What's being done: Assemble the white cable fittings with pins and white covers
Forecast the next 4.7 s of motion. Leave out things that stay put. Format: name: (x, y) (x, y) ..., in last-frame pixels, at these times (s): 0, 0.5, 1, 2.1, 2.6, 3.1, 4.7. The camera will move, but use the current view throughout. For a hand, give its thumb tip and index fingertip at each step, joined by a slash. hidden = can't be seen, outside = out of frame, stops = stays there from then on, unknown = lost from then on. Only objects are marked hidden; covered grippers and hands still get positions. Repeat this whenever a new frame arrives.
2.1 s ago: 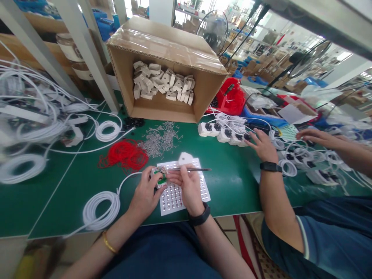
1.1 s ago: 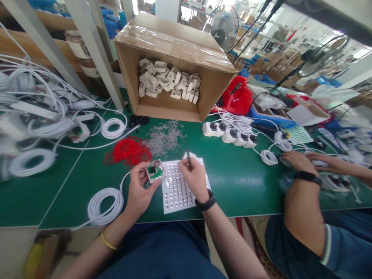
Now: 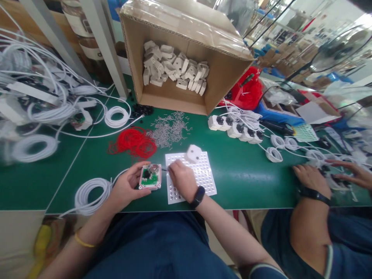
white cable fitting with green circuit board and coiled cord: (151, 176) (155, 207) (158, 205) (156, 172) (155, 172) (155, 173) (158, 175)
dark metal tweezers: (165, 170) (196, 181) (197, 186) (186, 170) (186, 169) (186, 169) (201, 146)
left hand: (151, 190)/(149, 164) (152, 224)/(166, 201) (154, 222)/(165, 199) (161, 185)/(151, 163) stops
right hand: (171, 167)/(170, 171) (192, 177)/(186, 182) (184, 183)/(183, 187) (175, 169)/(177, 171) (173, 168)/(175, 170) (172, 168)/(174, 170) (197, 159)/(194, 149)

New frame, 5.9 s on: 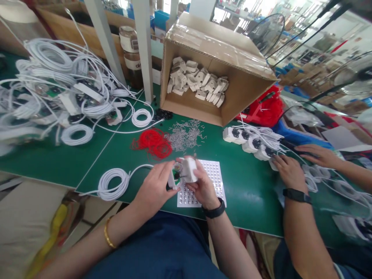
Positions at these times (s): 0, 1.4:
white cable fitting with green circuit board and coiled cord: (174, 177) (175, 167)
white plastic cover: (189, 169) (177, 163)
left hand: (176, 186)/(176, 164) (126, 189)/(124, 183)
right hand: (192, 171)/(185, 159) (175, 171)/(176, 170)

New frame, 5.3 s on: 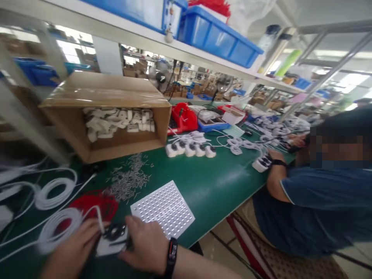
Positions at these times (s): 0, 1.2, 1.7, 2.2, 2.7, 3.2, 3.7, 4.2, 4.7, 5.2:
white cable fitting with green circuit board and coiled cord: (113, 239) (112, 244) (113, 243) (114, 242) (113, 241) (110, 246) (202, 183) (232, 151) (222, 151) (240, 141)
dark metal tweezers: hidden (140, 241) (118, 272) outside (112, 244) (116, 251) (206, 186) (216, 165) (222, 152) (247, 148)
white plastic cover: (110, 246) (110, 252) (112, 250) (113, 249) (109, 249) (107, 254) (200, 185) (231, 152) (221, 152) (240, 141)
left hand: (102, 233)/(101, 226) (80, 253)/(77, 257) (89, 262)/(90, 258) (102, 258)/(98, 266) (47, 236)/(33, 235) outside unknown
right hand: (116, 264)/(123, 225) (132, 247)/(127, 249) (129, 257)/(122, 264) (126, 264)/(120, 259) (119, 252)/(117, 226) (116, 260)/(117, 228) (201, 190)/(205, 177) (229, 150)/(235, 148) (221, 151)/(225, 148) (245, 140)/(242, 144)

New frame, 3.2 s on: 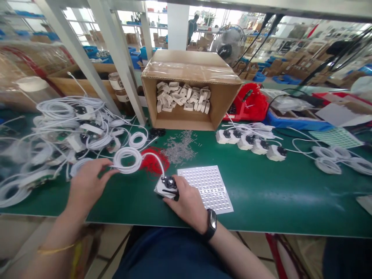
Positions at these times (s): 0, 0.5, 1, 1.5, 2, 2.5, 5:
white cable fitting with green circuit board and coiled cord: (167, 187) (258, 183) (327, 164) (304, 159) (361, 155) hidden hidden
dark metal tweezers: (170, 192) (263, 189) (286, 172) (303, 159) outside hidden hidden
white plastic cover: (164, 191) (254, 183) (323, 166) (300, 159) (360, 154) hidden hidden
right hand: (169, 198)/(172, 178) (254, 189)/(265, 178) (320, 162)/(336, 162) (301, 158)/(313, 156) outside/(365, 161) unknown

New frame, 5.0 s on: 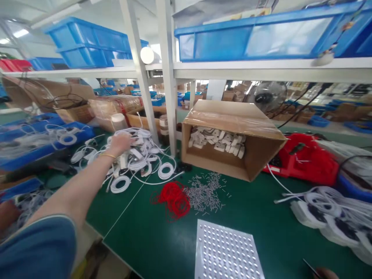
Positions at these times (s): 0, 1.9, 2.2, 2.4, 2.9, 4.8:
white cable fitting with green circuit board and coiled cord: hidden hidden hidden hidden (124, 162) (179, 229)
left hand: (136, 137)/(131, 137) (90, 169)/(94, 167) (120, 209)/(118, 202) (117, 206)/(111, 212) (95, 150)/(100, 154) (85, 237)/(92, 209)

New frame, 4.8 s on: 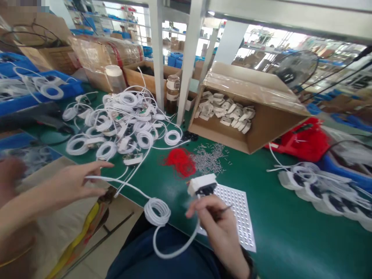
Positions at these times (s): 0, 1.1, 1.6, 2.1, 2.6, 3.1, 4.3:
dark metal tweezers: (224, 210) (192, 201) (190, 194) (191, 198) (191, 161) (157, 155) (250, 192)
white cable fitting with green circuit board and coiled cord: (202, 185) (179, 196) (179, 202) (179, 206) (180, 201) (181, 200) (193, 196)
left hand: (108, 186)/(108, 164) (175, 195)/(177, 180) (181, 213)/(177, 185) (181, 219)/(183, 190) (181, 212)/(182, 188) (179, 210)/(184, 186) (194, 204)/(195, 186)
right hand: (200, 206)/(196, 210) (181, 199)/(182, 195) (178, 202)/(184, 194) (185, 197)/(182, 196) (179, 170)/(179, 170) (164, 158)/(163, 158) (250, 200)/(249, 200)

